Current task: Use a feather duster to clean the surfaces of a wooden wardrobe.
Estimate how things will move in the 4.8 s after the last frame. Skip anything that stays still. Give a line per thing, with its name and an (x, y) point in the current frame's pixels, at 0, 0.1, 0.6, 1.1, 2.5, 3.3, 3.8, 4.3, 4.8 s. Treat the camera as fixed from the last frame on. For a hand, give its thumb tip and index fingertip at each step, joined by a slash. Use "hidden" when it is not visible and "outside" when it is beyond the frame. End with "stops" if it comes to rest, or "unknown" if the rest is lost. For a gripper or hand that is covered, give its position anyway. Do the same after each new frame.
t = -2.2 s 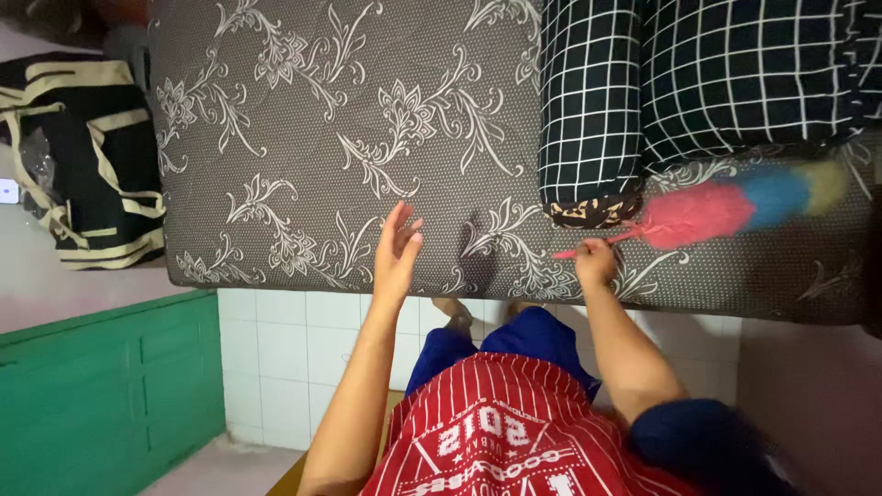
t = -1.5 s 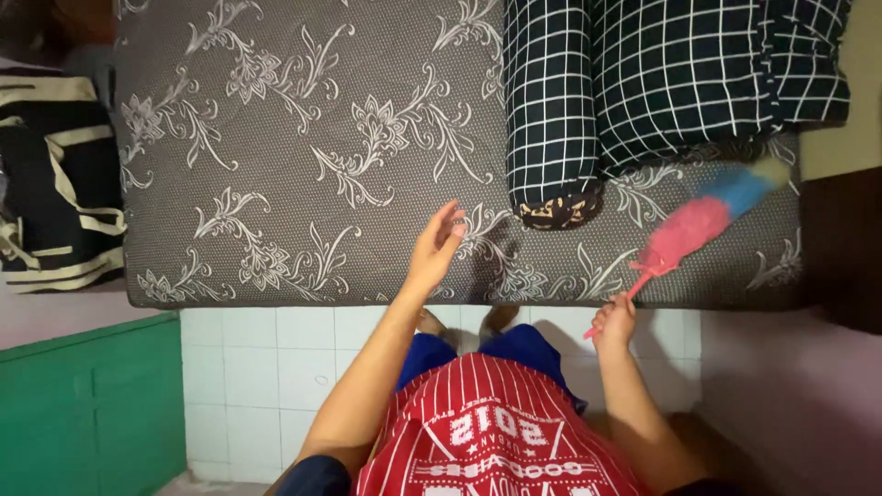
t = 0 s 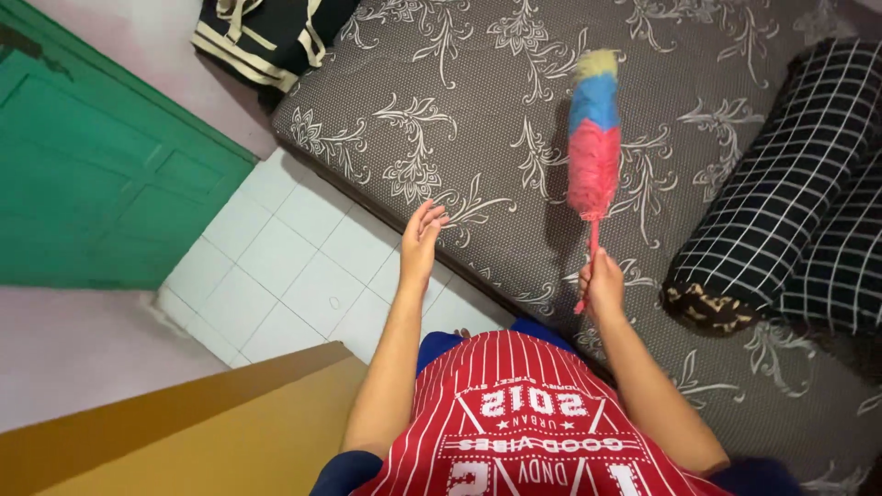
pink, blue and yellow feather duster: (594, 167) (591, 162) (542, 210) (467, 260) (346, 485) outside (336, 473) outside outside
left hand: (435, 222)/(431, 201) (448, 220)/(443, 200) (473, 257)/(461, 235) (432, 345)/(411, 328) (441, 468)/(438, 454) outside outside/(391, 482) outside outside
right hand: (600, 251)/(584, 252) (606, 244)/(590, 244) (588, 261)/(583, 265) (533, 286)/(526, 295) outside/(446, 494) (441, 422)/(414, 411) (439, 416)/(418, 407) (438, 412)/(417, 405) (429, 424)/(403, 411)

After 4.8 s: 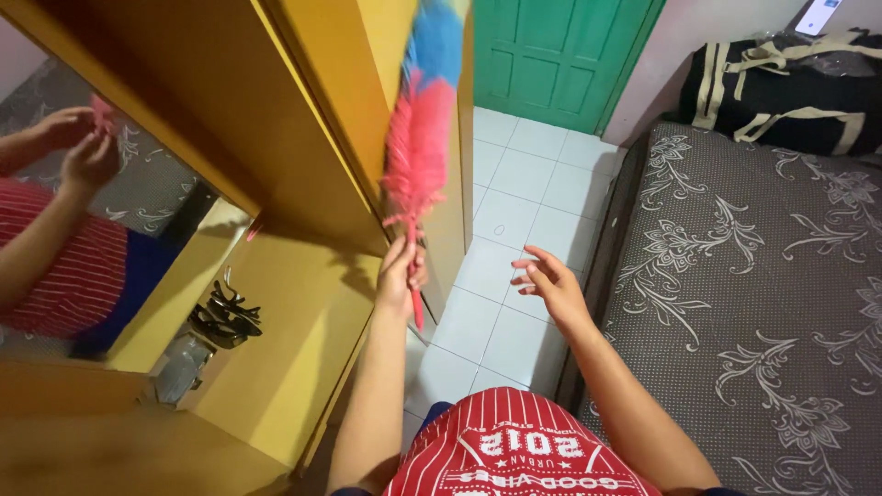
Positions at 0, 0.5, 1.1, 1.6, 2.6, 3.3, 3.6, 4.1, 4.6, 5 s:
pink, blue and yellow feather duster: (420, 138) (438, 248) (428, 160) (433, 148) (415, 130) (422, 119) (436, 168) (414, 122) (435, 219) (414, 130)
left hand: (410, 244)/(420, 236) (428, 292)/(435, 288) (418, 254)/(426, 244) (419, 251)/(428, 239) (412, 241)/(426, 235) (415, 234)/(427, 221) (426, 249)/(436, 242) (412, 238)/(423, 229) (425, 281)/(432, 278) (404, 235)/(413, 228)
right hand: (530, 265)/(525, 247) (541, 256)/(538, 227) (553, 257)/(545, 237) (547, 259)/(536, 241) (544, 264)/(531, 251) (540, 256)/(528, 244) (544, 257)/(533, 244) (543, 226)/(539, 197) (537, 243)/(529, 225) (535, 239)/(527, 222)

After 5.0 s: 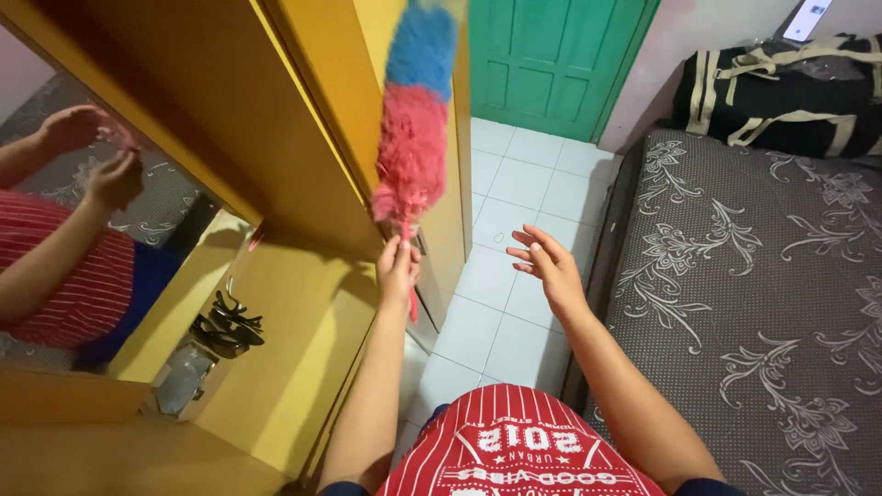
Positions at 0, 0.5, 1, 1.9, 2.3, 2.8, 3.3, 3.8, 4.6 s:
pink, blue and yellow feather duster: (412, 139) (425, 167) (435, 212) (426, 166) (424, 147) (414, 112) (435, 204) (412, 145) (422, 142)
left hand: (404, 242)/(413, 235) (417, 257)/(424, 250) (425, 273)/(434, 271) (413, 252)/(422, 248) (405, 238)/(415, 233) (410, 229)/(415, 223) (420, 257)/(427, 258) (404, 242)/(413, 242) (413, 240)/(422, 241)

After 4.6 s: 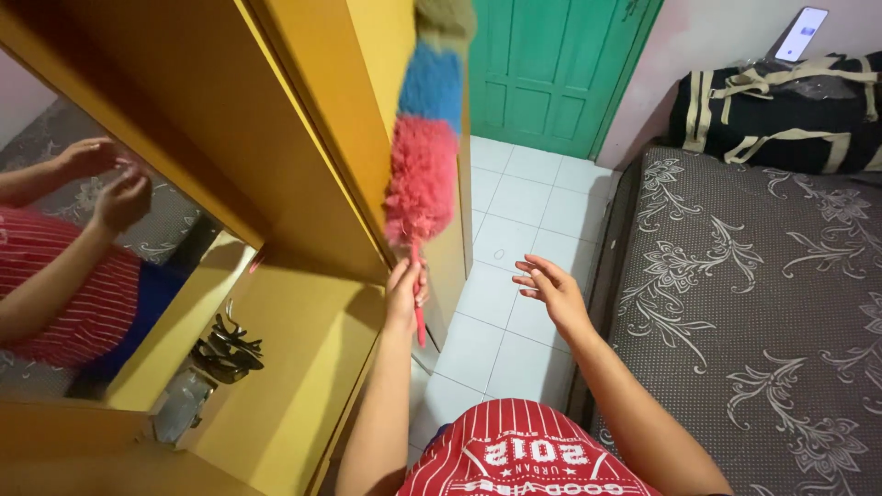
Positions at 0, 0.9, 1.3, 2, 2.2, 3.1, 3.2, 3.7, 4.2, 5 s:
pink, blue and yellow feather duster: (422, 165) (438, 217) (413, 159) (424, 165) (434, 205) (443, 128) (445, 129) (465, 133) (465, 86) outside
left hand: (414, 262)/(422, 263) (430, 276)/(436, 285) (412, 257)/(422, 264) (414, 257)/(422, 264) (421, 271)/(428, 278) (449, 223)/(457, 227) (457, 221)/(465, 224) (482, 219)/(493, 219) (452, 189)/(453, 181) (453, 159)/(450, 154)
right hand: (535, 269)/(527, 256) (535, 269)/(527, 258) (536, 271)/(527, 259) (528, 269)/(519, 259) (516, 266)/(509, 254) (551, 229)/(539, 223) (547, 225)/(535, 221) (494, 248)/(485, 248) (492, 199)/(485, 187) (497, 77)/(481, 69)

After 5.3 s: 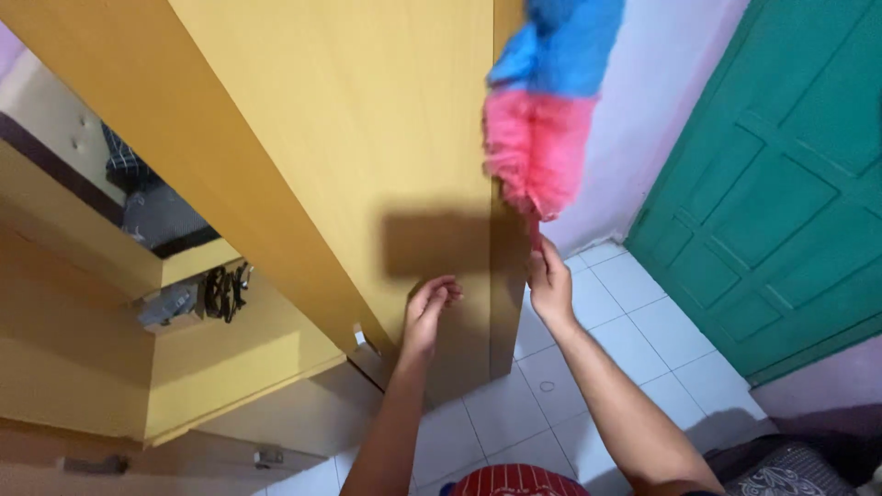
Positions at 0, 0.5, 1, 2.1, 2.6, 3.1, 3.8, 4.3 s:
pink, blue and yellow feather duster: (539, 127) (474, 163) (490, 192) (530, 123) (542, 102) (491, 174) (515, 133) (524, 125)
left hand: (442, 287)/(453, 277) (421, 297)/(434, 289) (413, 318)/(427, 312) (405, 295)/(418, 289) (402, 282)/(416, 276) (409, 288)/(423, 282) (411, 280)/(425, 274) (416, 271)/(431, 265)
right hand: (536, 251)/(532, 230) (502, 277)/(505, 257) (487, 309)/(491, 290) (497, 254)/(499, 240) (497, 237)/(497, 227) (492, 278)/(493, 269) (490, 249)/(490, 239) (494, 246)/(494, 236)

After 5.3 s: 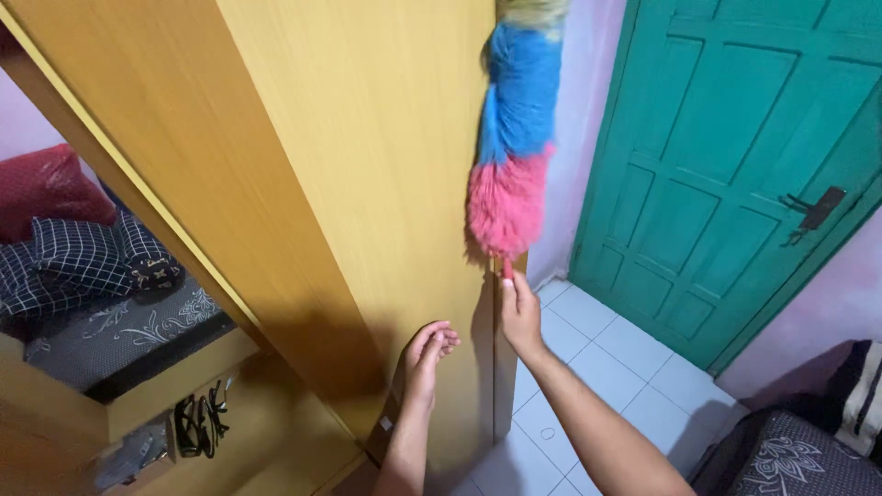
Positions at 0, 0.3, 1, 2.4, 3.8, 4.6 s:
pink, blue and yellow feather duster: (510, 179) (504, 173) (528, 165) (517, 204) (508, 168) (536, 182)
left hand: (439, 333)/(448, 325) (441, 332)/(450, 324) (441, 331)/(451, 322) (439, 336)/(449, 328) (446, 301)/(454, 291) (494, 280)/(499, 271)
right hand: (506, 281)/(502, 275) (516, 269)/(508, 262) (515, 272)/(509, 264) (510, 297)/(503, 295) (512, 259)/(506, 260) (536, 263)/(530, 269)

